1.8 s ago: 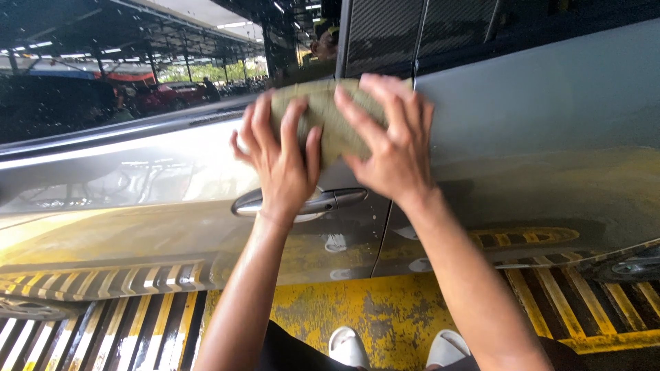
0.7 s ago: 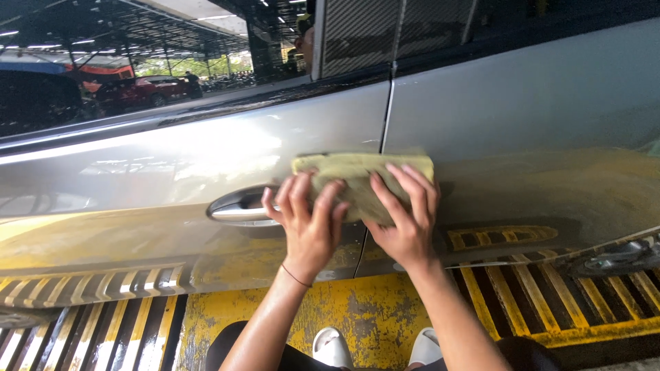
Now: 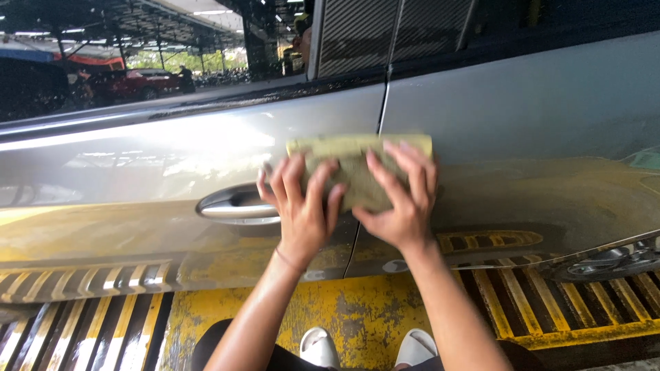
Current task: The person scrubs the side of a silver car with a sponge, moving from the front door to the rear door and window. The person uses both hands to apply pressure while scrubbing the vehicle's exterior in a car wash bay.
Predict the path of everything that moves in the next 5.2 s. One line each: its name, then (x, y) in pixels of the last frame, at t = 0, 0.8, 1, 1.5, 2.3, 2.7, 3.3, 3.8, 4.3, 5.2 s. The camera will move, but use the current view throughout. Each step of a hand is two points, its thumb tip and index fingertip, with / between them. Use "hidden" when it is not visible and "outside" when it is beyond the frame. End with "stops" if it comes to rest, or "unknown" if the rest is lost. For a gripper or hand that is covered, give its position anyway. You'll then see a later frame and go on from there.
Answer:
olive-yellow sponge: (359, 171) (366, 173) (365, 186) (378, 166) (396, 136) (398, 187) (408, 186) (432, 126) (420, 203) (438, 164)
left hand: (341, 188)/(334, 164) (354, 193)/(341, 169) (357, 200)/(344, 177) (366, 187)/(351, 162) (379, 155)/(366, 127) (384, 195)/(377, 172) (396, 216)/(389, 194) (416, 141)/(406, 106) (408, 222)/(406, 200) (419, 179)/(420, 152)
right hand: (347, 199)/(366, 158) (353, 206)/(376, 163) (356, 215)/(374, 171) (363, 200)/(388, 154) (379, 169)/(410, 115) (385, 197)/(411, 168) (395, 220)/(417, 181) (415, 168)/(450, 95) (403, 228)/(431, 191) (426, 201)/(452, 146)

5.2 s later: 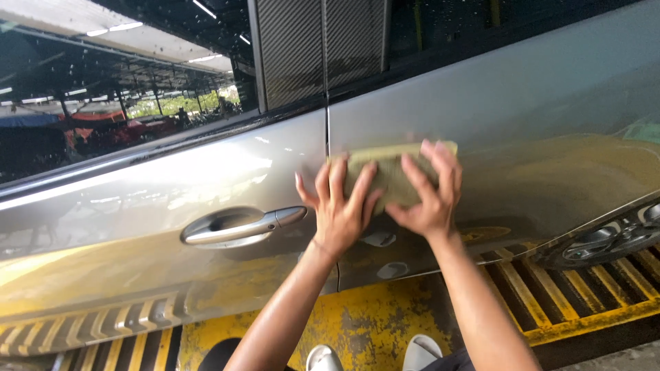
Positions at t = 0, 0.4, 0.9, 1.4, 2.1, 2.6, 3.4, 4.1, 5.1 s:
olive-yellow sponge: (392, 174) (395, 183) (406, 132) (404, 198) (424, 199) (452, 128) (449, 134) (455, 112) (460, 125)
left hand: (379, 190)/(373, 165) (383, 205)/(377, 180) (396, 143)/(388, 113) (394, 214)/(394, 192) (411, 216)/(415, 196) (443, 142)/(441, 110) (437, 147)/(438, 115) (440, 121)/(437, 93) (447, 137)/(450, 107)
right hand: (386, 208)/(401, 157) (382, 212)/(409, 171) (400, 152)/(421, 105) (395, 211)/(418, 179) (412, 214)/(441, 190) (442, 145)/(479, 104) (443, 151)/(474, 108) (443, 127)/(469, 85) (449, 138)/(480, 96)

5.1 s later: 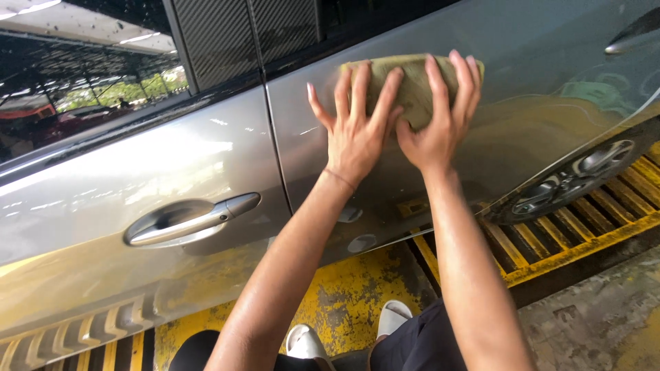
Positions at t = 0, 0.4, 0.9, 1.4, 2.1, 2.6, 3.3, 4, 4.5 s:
olive-yellow sponge: (410, 91) (396, 157) (374, 140) (318, 77) (248, 72) (258, 117) (143, 76) outside outside
left hand: (398, 105)/(398, 72) (384, 167)/(390, 147) (361, 159)/(364, 133) (303, 90)/(288, 59) (235, 91)/(211, 57) (244, 137)/(225, 106) (137, 99)/(91, 56) outside outside
right hand: (401, 105)/(428, 59) (388, 169)/(410, 132) (369, 164)/(388, 116) (317, 103)/(316, 32) (244, 102)/(232, 25) (259, 143)/(242, 82) (143, 109)/(116, 32) outside outside

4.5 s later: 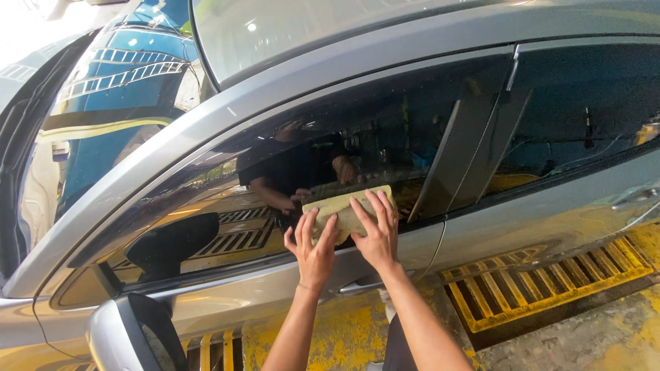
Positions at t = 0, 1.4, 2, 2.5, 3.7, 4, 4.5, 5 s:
olive-yellow sponge: (348, 213) (354, 101) (326, 100) (258, 119) (342, 87) (332, 88) (293, 91) (297, 94)
left hand: (336, 231)/(336, 218) (338, 120)/(337, 111) (305, 115)/(305, 108) (230, 135)/(230, 128) (329, 106)/(326, 99) (320, 110)/(314, 100) (279, 118)/(270, 100) (283, 121)/(274, 103)
right hand: (355, 226)/(350, 199) (370, 125)/(381, 99) (340, 120)/(351, 96) (278, 139)/(282, 117) (369, 101)/(369, 74) (359, 102)/(359, 77) (317, 104)/(319, 77) (323, 110)/(324, 81)

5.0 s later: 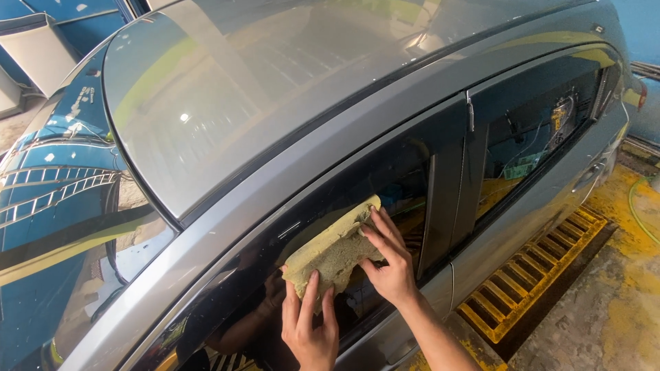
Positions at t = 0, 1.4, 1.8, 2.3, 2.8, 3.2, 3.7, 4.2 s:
olive-yellow sponge: (332, 248) (437, 114) (237, 245) (152, 323) (383, 167) (481, 95) (469, 144) (424, 218)
left hand: (327, 290)/(314, 276) (435, 148)/(410, 122) (231, 271)/(214, 272) (148, 357)/(128, 361) (379, 181)/(360, 173) (479, 103)/(461, 91) (463, 167)/(460, 153) (420, 240)/(418, 233)
right hand: (361, 251)/(362, 226) (460, 132)/(444, 88) (261, 261)/(230, 214) (192, 339)/(134, 310) (399, 191)/(388, 144) (507, 116)/(497, 77) (478, 162)/(486, 128) (433, 232)/(436, 201)

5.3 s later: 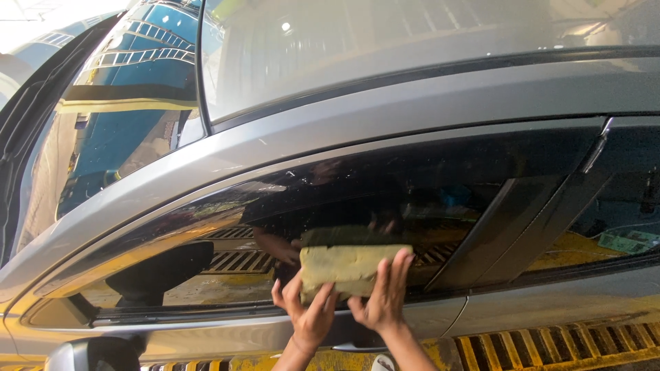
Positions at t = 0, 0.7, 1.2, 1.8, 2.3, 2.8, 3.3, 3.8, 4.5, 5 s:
olive-yellow sponge: (353, 272) (300, 295) (223, 294) (173, 348) (140, 366) (47, 350) outside outside outside (143, 367)
left hand: (334, 288)/(334, 286) (276, 312)/(277, 311) (212, 303)/(200, 299) (160, 359)/(150, 354) outside outside/(8, 367) outside outside outside outside
right hand: (350, 298)/(387, 262) (295, 324)/(330, 288) (234, 309)/(254, 275) (175, 366)/(202, 334) outside/(159, 360) (70, 370)/(67, 347) outside outside outside outside

